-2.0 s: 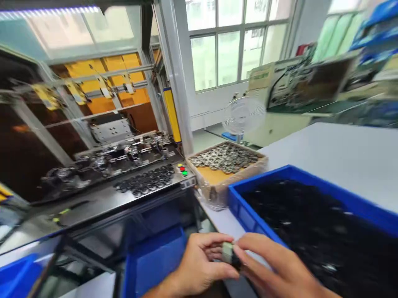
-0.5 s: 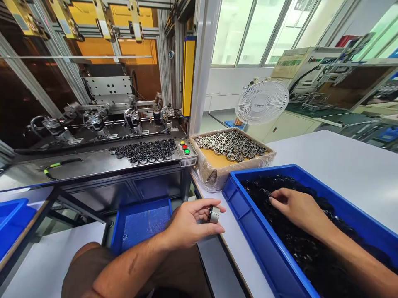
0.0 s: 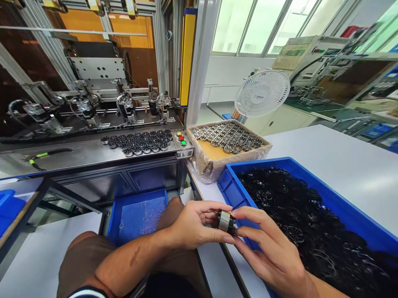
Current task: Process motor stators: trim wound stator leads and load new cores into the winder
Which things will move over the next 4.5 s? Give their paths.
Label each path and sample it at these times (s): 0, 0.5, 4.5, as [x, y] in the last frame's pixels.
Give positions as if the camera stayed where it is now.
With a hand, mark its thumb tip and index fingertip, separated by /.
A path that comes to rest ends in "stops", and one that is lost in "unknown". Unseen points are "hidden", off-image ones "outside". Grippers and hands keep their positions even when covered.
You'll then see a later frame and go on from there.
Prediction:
left hand: [236, 249]/[232, 210] [235, 250]/[231, 213] [204, 194]/[210, 181]
right hand: [239, 229]/[235, 235] [239, 228]/[231, 218] [250, 191]/[250, 188]

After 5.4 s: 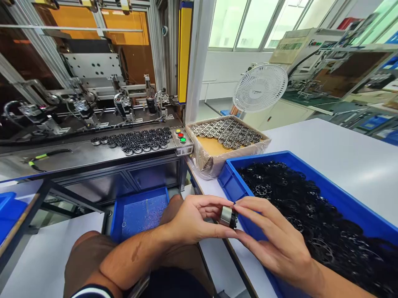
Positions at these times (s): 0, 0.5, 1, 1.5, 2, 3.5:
steel stator core: [226, 216] [226, 217] [219, 200] [210, 204] [220, 208] [225, 221]
black plastic end cap: hidden hidden hidden hidden [237, 211] [233, 224]
left hand: [238, 243]/[233, 206] [236, 243]/[232, 208] [220, 202]/[224, 191] [220, 215]/[218, 190] [229, 226]/[232, 195] [237, 248]/[237, 212]
right hand: [239, 222]/[233, 212] [241, 224]/[230, 213] [257, 179]/[255, 173] [263, 190]/[259, 189] [245, 206]/[239, 205] [238, 226]/[226, 213]

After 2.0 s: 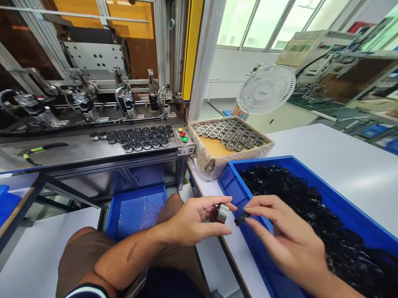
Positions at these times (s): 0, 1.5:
steel stator core: [222, 214] [228, 228]
black plastic end cap: [241, 218] [236, 232]
left hand: [232, 234]/[235, 200] [241, 259]/[240, 218]
right hand: [250, 213]/[243, 212] [242, 234]/[230, 220]

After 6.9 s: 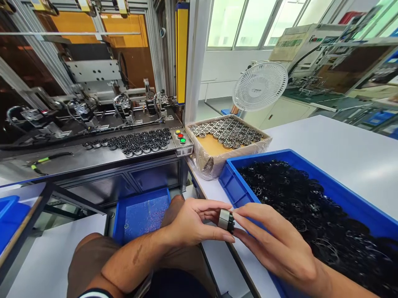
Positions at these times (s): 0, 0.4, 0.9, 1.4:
steel stator core: [225, 219] [224, 221] [211, 197] [209, 206]
left hand: [236, 248]/[232, 208] [235, 250]/[233, 211] [213, 199]/[218, 188] [220, 220]/[219, 194]
right hand: [243, 225]/[230, 218] [241, 227]/[230, 220] [273, 188]/[264, 186] [264, 185]/[265, 187]

